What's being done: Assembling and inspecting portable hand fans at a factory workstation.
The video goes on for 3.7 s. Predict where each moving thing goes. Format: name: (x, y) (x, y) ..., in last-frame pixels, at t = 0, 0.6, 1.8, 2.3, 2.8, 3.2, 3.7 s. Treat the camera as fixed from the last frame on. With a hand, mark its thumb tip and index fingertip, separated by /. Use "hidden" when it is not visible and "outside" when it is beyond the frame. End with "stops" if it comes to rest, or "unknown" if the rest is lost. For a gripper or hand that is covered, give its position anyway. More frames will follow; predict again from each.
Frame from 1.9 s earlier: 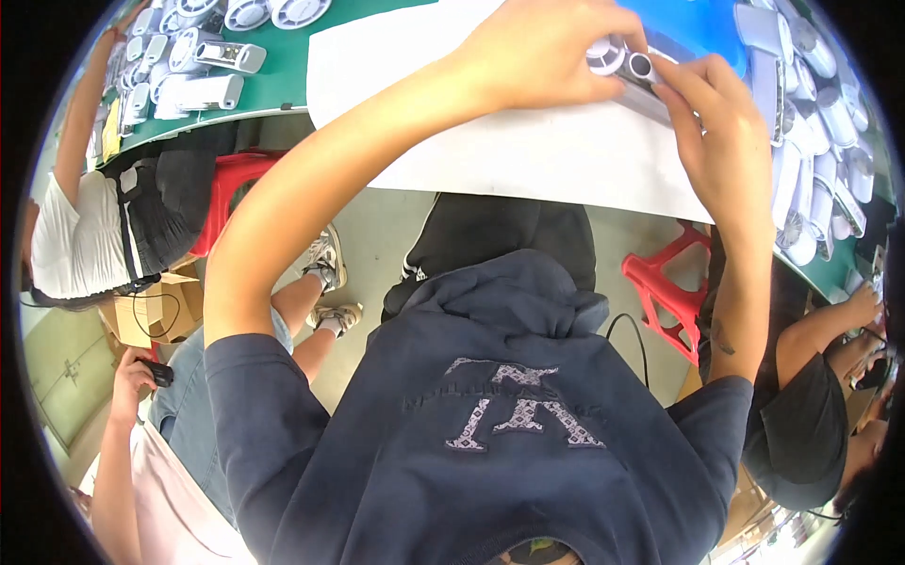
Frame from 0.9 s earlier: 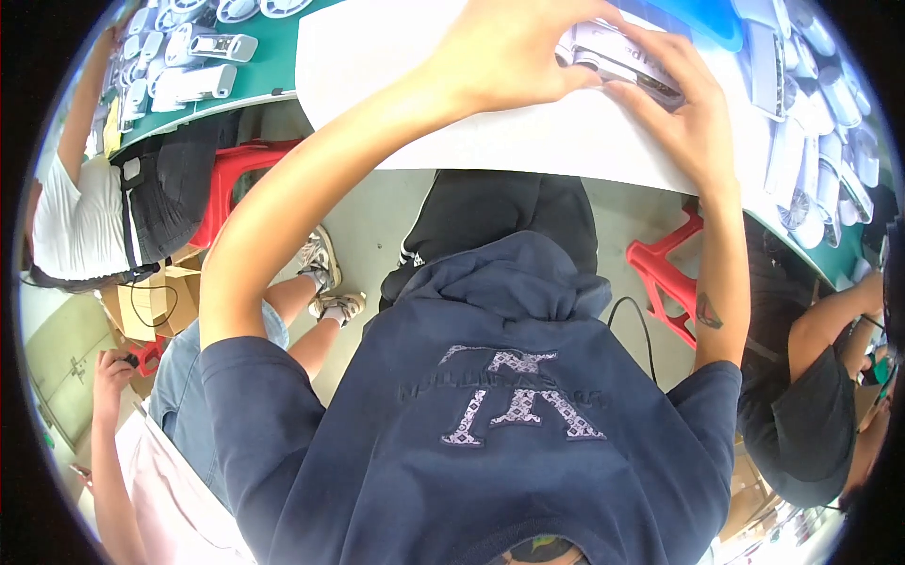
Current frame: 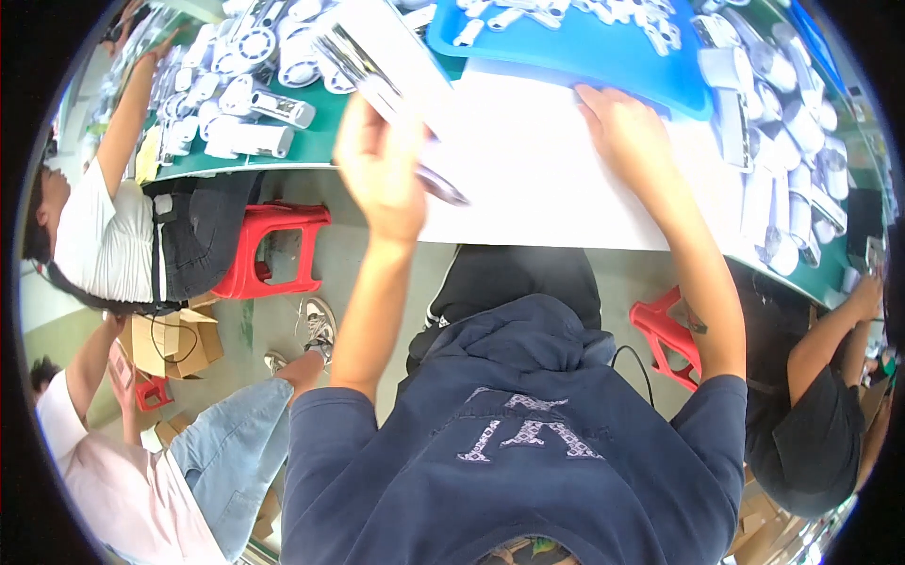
lavender handheld fan: (389, 82) (558, 133) (612, 142) stops
small lavender button cover: (382, 97) (543, 154) hidden hidden hidden hidden hidden
left hand: (425, 102)/(409, 65) (582, 164)/(565, 111) (644, 165)/(637, 125) (638, 164)/(636, 121) (640, 164)/(637, 122) stops
right hand: (585, 109)/(580, 88) (595, 120)/(595, 106) (663, 150)/(693, 83) (649, 156)/(679, 94) (649, 153)/(681, 91) stops

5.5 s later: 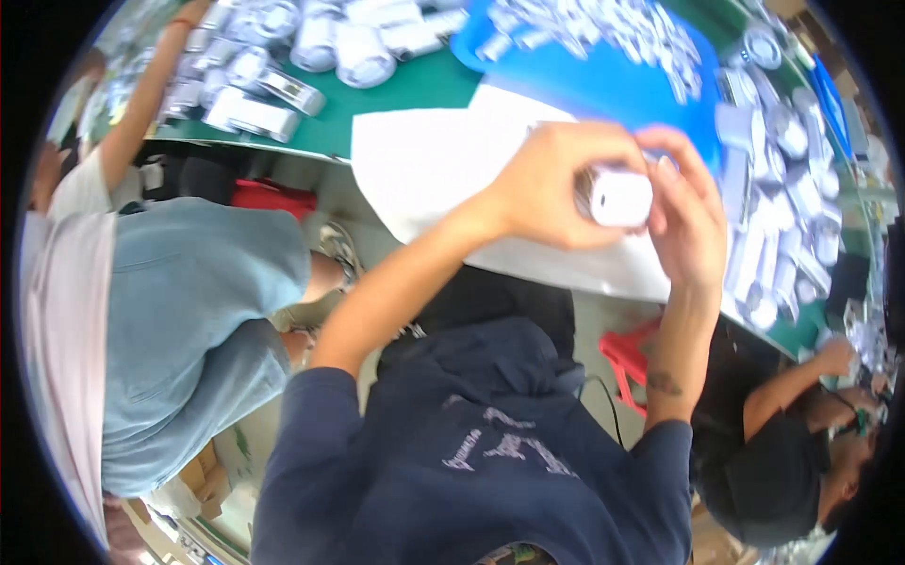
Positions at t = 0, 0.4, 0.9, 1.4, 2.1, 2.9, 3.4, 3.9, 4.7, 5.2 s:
lavender handheld fan: (611, 192) outside outside outside outside outside hidden hidden hidden hidden
lavender handheld fan: (737, 155) (737, 155) (737, 155) (762, 167) (615, 195) (617, 164) (607, 175) (610, 172) (610, 199) (605, 206)
small lavender button cover: hidden hidden hidden hidden (554, 39) (631, 168) (605, 172) (610, 165) (602, 191) (590, 202)
gray oval sticker: (626, 198) outside hidden hidden hidden hidden hidden hidden hidden hidden
left hand: (618, 218)/(632, 184) outside outside outside (547, 51)/(550, 41) (582, 185)/(629, 133) (577, 186)/(599, 152) (584, 174)/(602, 145) (590, 192)/(598, 172) (585, 201)/(611, 163)
right hand: (656, 179)/(639, 137) (609, 211)/(608, 197) (600, 207)/(600, 190) (738, 190)/(759, 178) (612, 230)/(628, 186) (634, 189)/(636, 166) (616, 193)/(615, 166) (627, 182)/(622, 156) (615, 203)/(620, 157) (604, 213)/(616, 161)

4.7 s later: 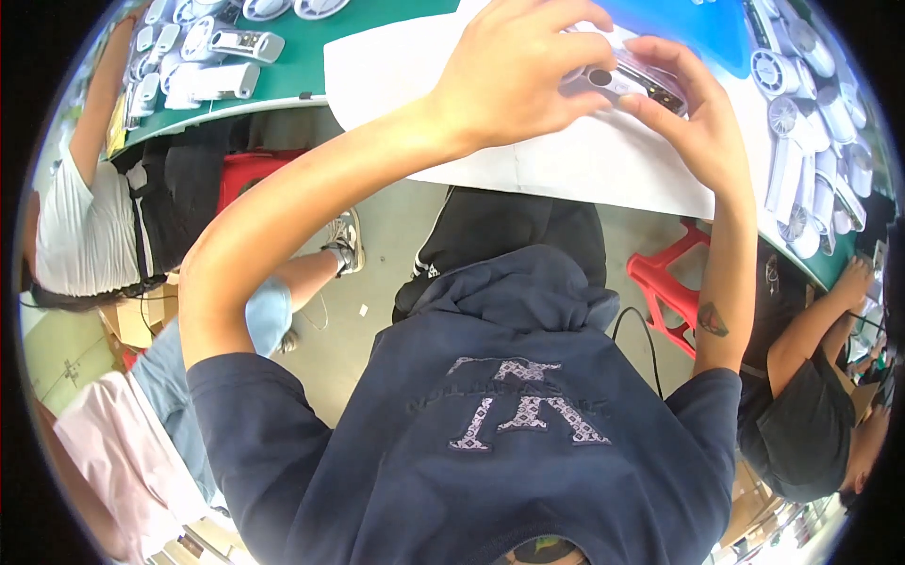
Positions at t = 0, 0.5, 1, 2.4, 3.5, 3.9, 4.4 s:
lavender handheld fan: (625, 82) (616, 87) (619, 66) (645, 60) (618, 74) (614, 73) (609, 63)
small lavender button cover: (612, 82) (600, 97) (611, 70) (640, 52) (602, 80) (600, 78) hidden
left hand: (598, 82)/(603, 56) (594, 95)/(618, 48) (602, 79)/(607, 29) (620, 68)/(618, 36) (601, 83)/(612, 35) (597, 85)/(603, 36) (593, 72)/(603, 32)
right hand: (630, 97)/(626, 46) (619, 110)/(623, 48) (632, 96)/(632, 47) (664, 75)/(657, 46) (622, 99)/(620, 44) (620, 89)/(620, 39) (620, 89)/(628, 36)

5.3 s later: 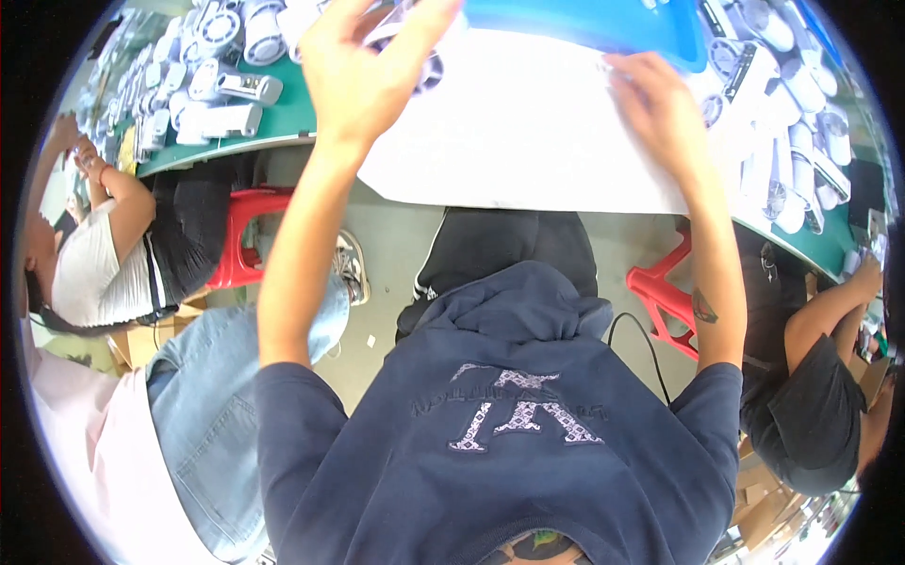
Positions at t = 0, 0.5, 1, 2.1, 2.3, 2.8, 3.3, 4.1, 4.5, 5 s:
lavender handheld fan: (410, 35) (485, 49) (490, 45) (490, 21) (568, 57) (570, 66) stops
gray oval sticker: hidden (597, 57) (596, 61) (651, 66) (670, 75) (635, 81) (636, 80) (636, 80) (631, 77) (626, 73)
left hand: (446, 8)/outside (545, 104)/(524, 52) (542, 96)/(517, 48) (560, 53)/(529, 29) (616, 100)/(594, 45) (629, 111)/(609, 65) (630, 111)/(611, 64) (635, 108)/(608, 64) stops
right hand: (617, 79)/(609, 55) (595, 64)/(588, 40) (596, 68)/(603, 59) (661, 65)/(669, 31) (678, 75)/(693, 7) (634, 88)/(661, 18) (633, 87)/(658, 21) (636, 84)/(664, 25) stops

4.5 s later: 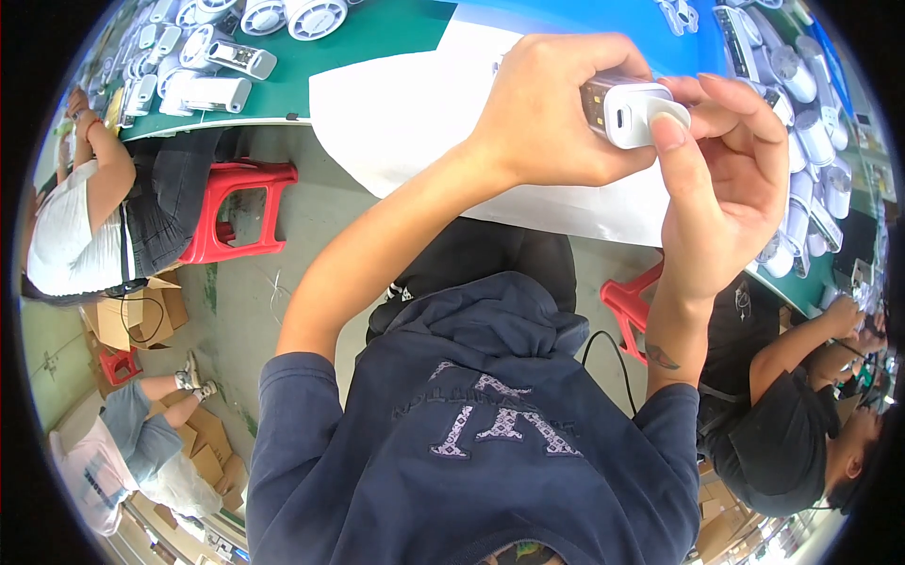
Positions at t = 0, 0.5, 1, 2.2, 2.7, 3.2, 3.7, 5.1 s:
lavender handheld fan: (617, 109) (615, 105) (617, 109) outside hidden outside hidden hidden
lavender handheld fan: (763, 136) (763, 136) (763, 136) (763, 136) (763, 136) (763, 152) (747, 102) (593, 121)
gray oval sticker: (665, 120) (662, 116) (664, 120) outside hidden hidden hidden hidden
left hand: (657, 144)/(636, 97) (662, 144)/(637, 95) (664, 147)/(638, 94) outside unknown
right hand: (667, 129)/(711, 78) (665, 126)/(711, 82) (660, 128)/(711, 85) (674, 162)/(672, 139) (757, 179)/(762, 166) (756, 107)/(783, 96) (752, 109)/(767, 89) (661, 25)/(668, 18)

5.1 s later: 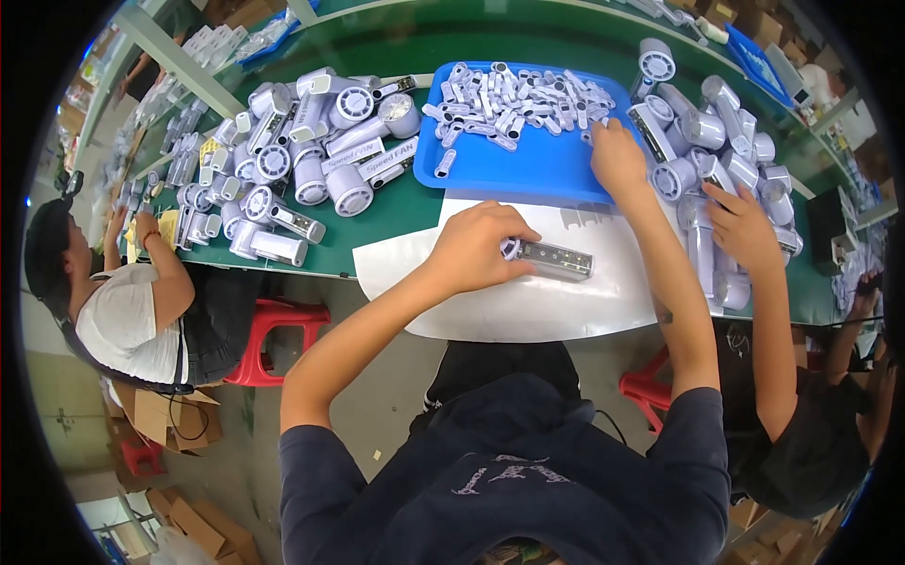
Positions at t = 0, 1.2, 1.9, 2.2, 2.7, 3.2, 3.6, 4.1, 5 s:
lavender handheld fan: (540, 257) (544, 246) (541, 249) (537, 256) (538, 270) (544, 258) (513, 252) (529, 268) (523, 284)
small lavender button cover: (594, 134) (559, 229) (556, 238) (556, 233) (547, 260) (547, 252) (514, 253) (534, 269) (533, 271)
left hand: (526, 271)/(533, 243) (543, 248)/(544, 219) (538, 253)/(541, 227) (536, 251)/(538, 229) (540, 261)/(542, 230) (539, 253)/(544, 221) (505, 268)/(504, 222) (529, 271)/(535, 238) (530, 271)/(540, 240)
right hand: (593, 142)/(597, 133) (572, 244)/(565, 220) (573, 246)/(569, 231) (576, 241)/(568, 226) (560, 267)/(556, 227) (561, 258)/(556, 220) (574, 251)/(567, 221) (551, 273)/(541, 233) (554, 275)/(542, 242)

